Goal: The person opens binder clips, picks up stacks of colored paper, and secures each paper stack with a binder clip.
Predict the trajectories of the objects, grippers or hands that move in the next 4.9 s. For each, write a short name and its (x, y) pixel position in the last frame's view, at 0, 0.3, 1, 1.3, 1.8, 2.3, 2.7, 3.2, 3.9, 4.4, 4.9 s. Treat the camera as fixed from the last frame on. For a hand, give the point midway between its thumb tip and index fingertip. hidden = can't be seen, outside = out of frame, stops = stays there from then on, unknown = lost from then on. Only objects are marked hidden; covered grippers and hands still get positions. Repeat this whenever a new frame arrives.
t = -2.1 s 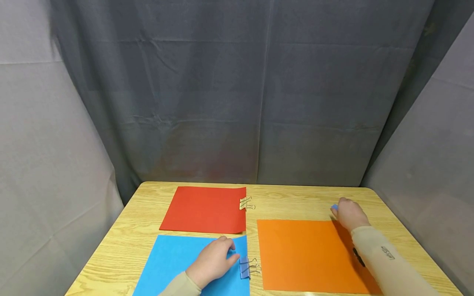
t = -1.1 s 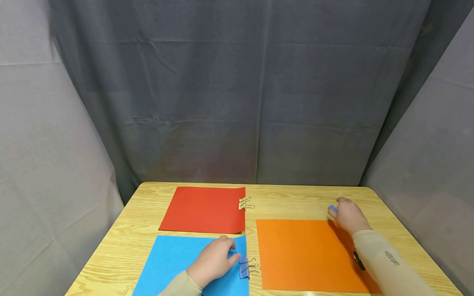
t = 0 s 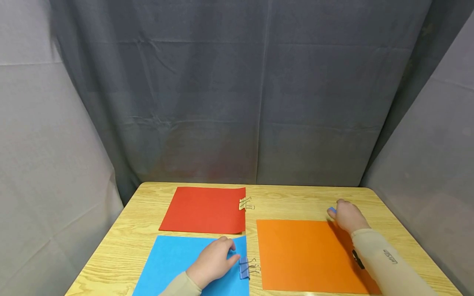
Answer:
blue binder clip: hidden (332, 210) (333, 210) (333, 211) (334, 211) (335, 212) (335, 212) (335, 212) (334, 223) stops

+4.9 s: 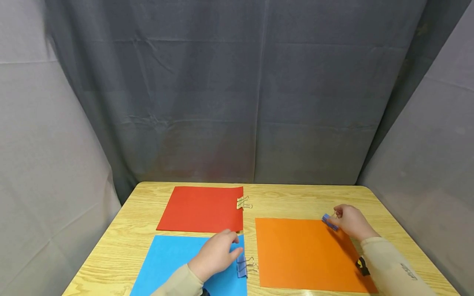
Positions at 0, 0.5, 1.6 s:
left hand: (248, 245) (255, 242) (284, 224)
right hand: (335, 212) (335, 213) (343, 219)

